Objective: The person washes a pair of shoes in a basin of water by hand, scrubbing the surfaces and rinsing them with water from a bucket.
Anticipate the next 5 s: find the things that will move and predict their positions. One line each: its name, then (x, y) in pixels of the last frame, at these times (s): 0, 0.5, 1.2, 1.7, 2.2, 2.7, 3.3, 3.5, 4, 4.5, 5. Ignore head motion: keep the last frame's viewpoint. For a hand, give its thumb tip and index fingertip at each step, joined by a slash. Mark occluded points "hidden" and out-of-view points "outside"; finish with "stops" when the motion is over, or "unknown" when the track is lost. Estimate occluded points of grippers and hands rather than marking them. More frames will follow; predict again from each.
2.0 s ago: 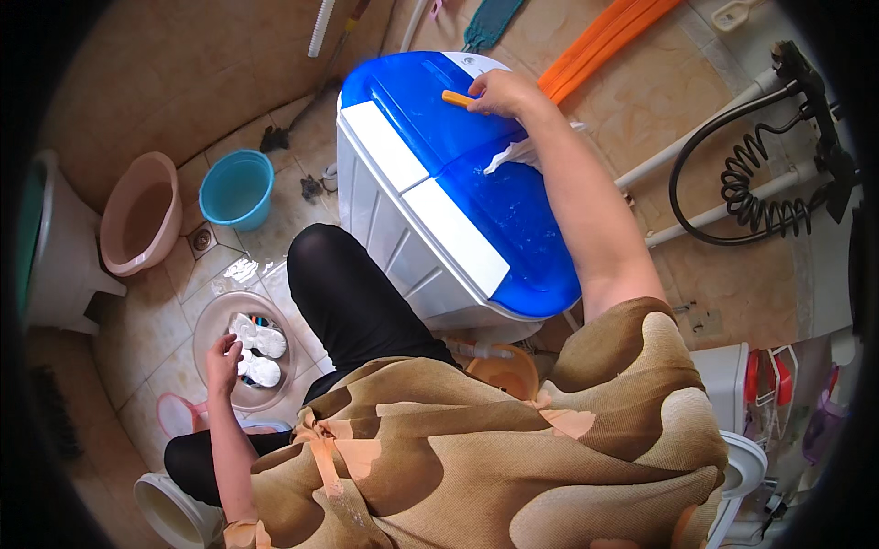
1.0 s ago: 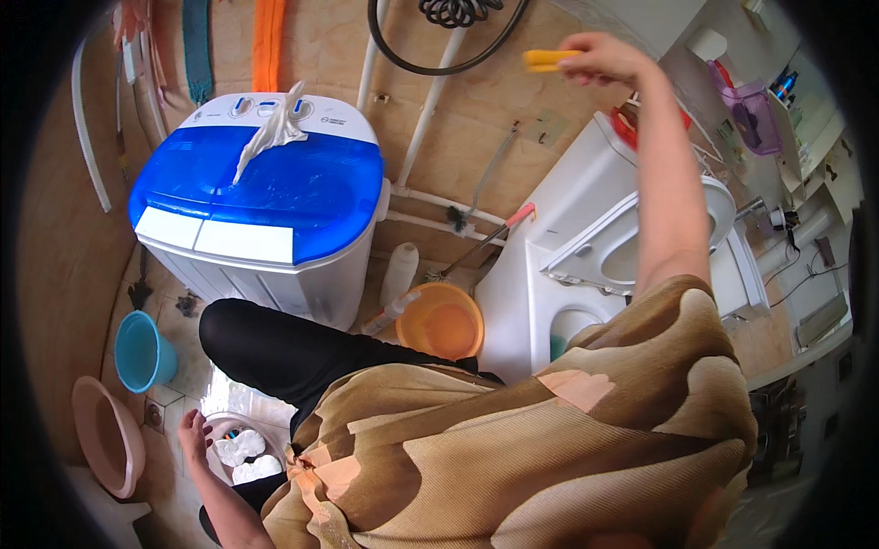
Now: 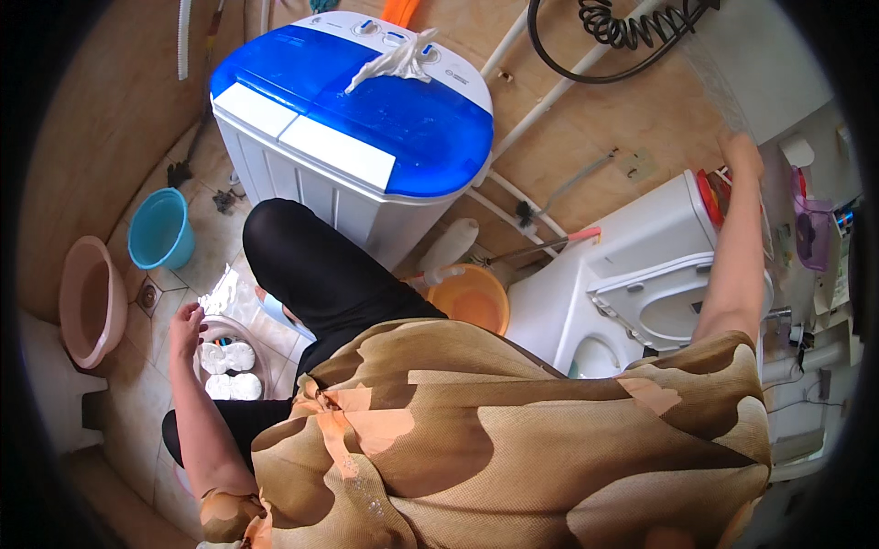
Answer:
white cloth: (396, 62) (399, 64) (145, 189) (150, 303) (173, 299) (168, 304) (172, 270) (216, 218) outside hidden outside
left hand: (200, 307)/(199, 304) (198, 331)/(195, 327) (142, 330)/(164, 281) (142, 328)/(135, 310) (149, 348)/(151, 327) (146, 356)/(156, 345) (142, 350)/(145, 328) (175, 300)/(184, 280) (193, 280)/(196, 279) (190, 294)/(192, 293) (197, 291)/(199, 290)
right hand: (717, 133)/(728, 138) (428, 67)/(427, 60) (139, 171)/(138, 188) (145, 281)/(151, 284) (169, 231)/(167, 238) (178, 221)/(184, 225) (187, 184)/(185, 192) (250, 121)/(250, 127) unknown

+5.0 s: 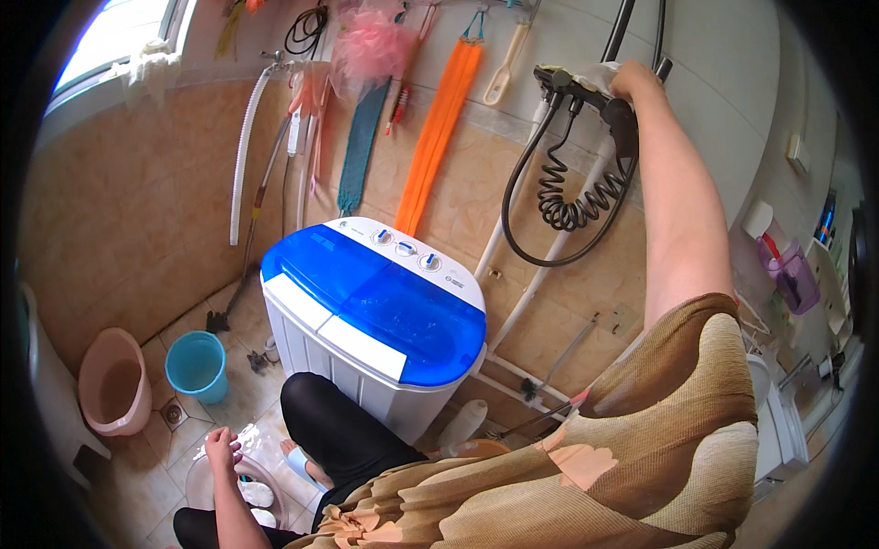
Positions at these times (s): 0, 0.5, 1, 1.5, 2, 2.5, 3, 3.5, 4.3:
blue spin dryer lid: (415, 332) (415, 332) (415, 332) (415, 332) (398, 325) (419, 300) (464, 258) (453, 245) (453, 245)
left hand: (226, 428)/(227, 428) (230, 430)/(232, 430) (236, 432)/(238, 432) (241, 427)/(242, 428) (240, 439)/(240, 439) (245, 445)/(245, 446) (248, 458)/(248, 461) (204, 470)/(199, 467) (179, 451)/(184, 452)
right hand: (619, 86)/(621, 81) (612, 83)/(608, 78) (620, 83)/(618, 77) (630, 82)/(625, 69) (391, 347)/(391, 333) (408, 297)/(401, 279) (482, 214)/(487, 201) (281, 355)/(264, 327) (220, 339)/(222, 338)

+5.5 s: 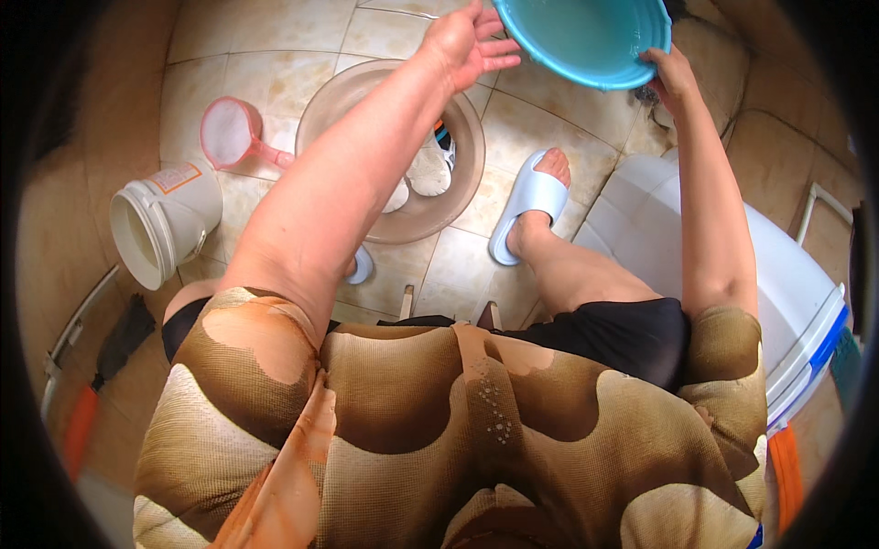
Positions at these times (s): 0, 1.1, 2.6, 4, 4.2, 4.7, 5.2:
turquoise plastic bucket: (582, 30) (483, 112) (490, 150) (476, 137) (503, 112) (487, 48) (431, 24)
left hand: (475, 4)/(503, 17) (392, 151)/(437, 146) (385, 150)/(405, 143) (388, 144)/(412, 138) (386, 136)/(422, 126) (328, 57)/(329, 52) (324, 101)/(317, 83)
right hand: (641, 50)/(637, 41) (610, 80)/(592, 28) (636, 78)/outside (629, 47)/outside (656, 34)/outside (623, 72)/(603, 51) (458, 157)/(468, 78)

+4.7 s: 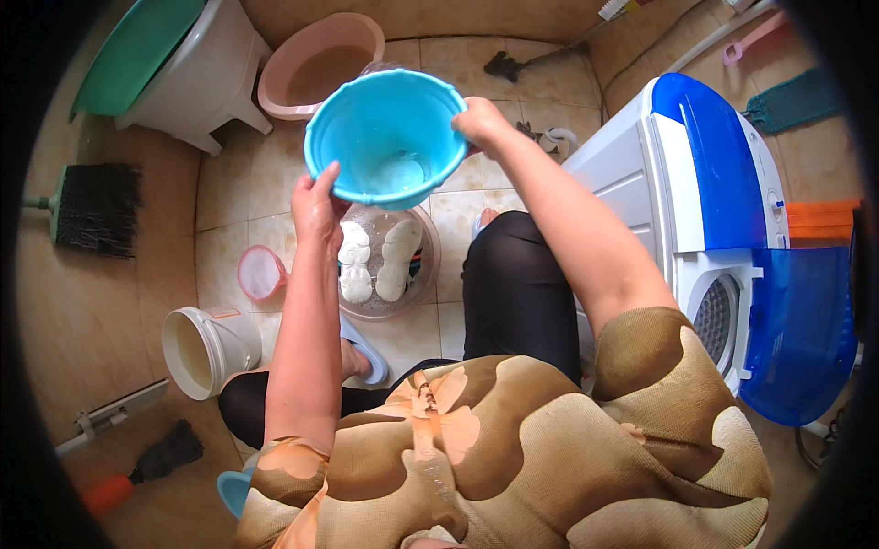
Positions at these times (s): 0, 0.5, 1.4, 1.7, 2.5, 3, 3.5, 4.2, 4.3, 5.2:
turquoise plastic bucket: (386, 140) (361, 144) (457, 67) (383, 86) (449, 62) (306, 221) (272, 190) (266, 212) (267, 206) (336, 146)
small dark rag: (526, 132) (526, 132) (526, 132) (526, 132) (526, 132) (526, 132) (526, 132) (521, 163) (523, 75) (453, 60)
left hand: (327, 166)/(326, 168) (330, 186)/(325, 181) (241, 174)/(261, 155) (220, 204)/(230, 182) (228, 219)/(228, 196) (312, 211)/(256, 139) (251, 196)/(242, 192) (238, 202)/(233, 199) (243, 206)/(239, 201) (309, 236)/(294, 204)
right hand: (452, 120)/(443, 119) (387, 178)/(381, 151) outside/(535, 2) outside/(409, 3) outside (278, 165)/(292, 157) (509, 116)/(512, 106) (515, 140)/(516, 137) (515, 79)/(530, 65) (391, 103)/(394, 102)

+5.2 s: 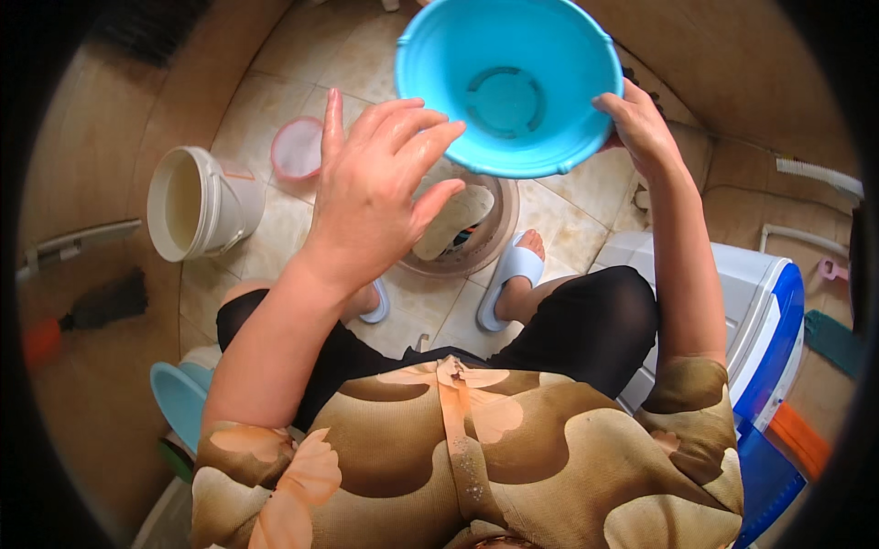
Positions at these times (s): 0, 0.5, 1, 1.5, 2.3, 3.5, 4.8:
turquoise plastic bucket: (507, 85) (432, 63) (337, 69) stops
small white-soled shoe: (437, 185) (437, 185) (437, 185) (420, 180) (423, 190) (435, 204) (431, 212)
small white-soled shoe: (455, 221) (455, 221) (455, 221) (455, 221) (458, 210) (465, 201) (464, 195)
left hand: (444, 178)/(458, 130) (290, 154)/(288, 106) (338, 170)/(335, 123) (431, 204)/(418, 170) (438, 208)/(415, 171) (451, 217)/(403, 187) (445, 220)/(402, 197)
right hand: (599, 92)/(589, 88) (470, 42)/(471, 49) (458, 115)/(460, 113) (457, 227)/(465, 232) (460, 204)/(473, 196) (460, 219)/(483, 179) (455, 222)/(486, 181)

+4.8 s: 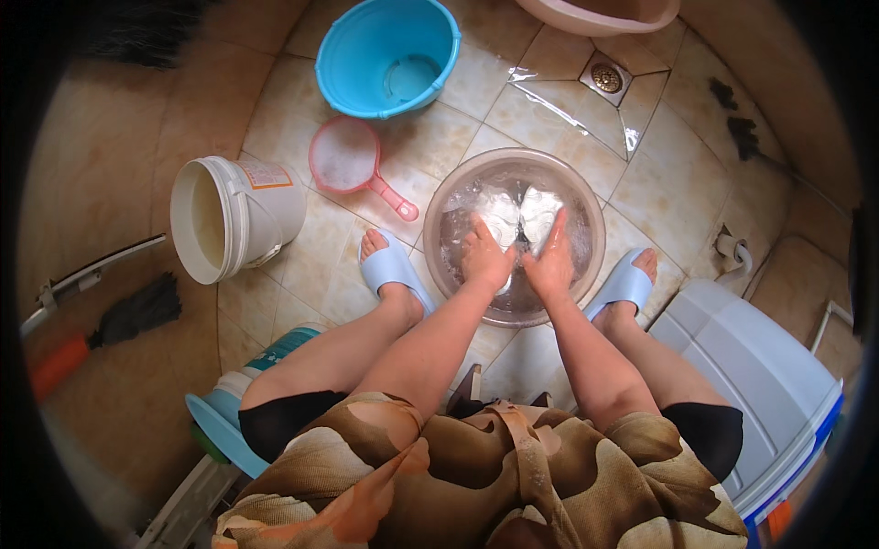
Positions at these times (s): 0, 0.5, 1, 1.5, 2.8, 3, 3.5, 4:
right hand: (526, 254)/(567, 211) (521, 250)/(559, 211) (520, 256)/(555, 213) (514, 253)/(550, 213) (524, 254)/(569, 212) (518, 256)/(556, 213) (517, 254)/(544, 217) (520, 256)/(557, 215)

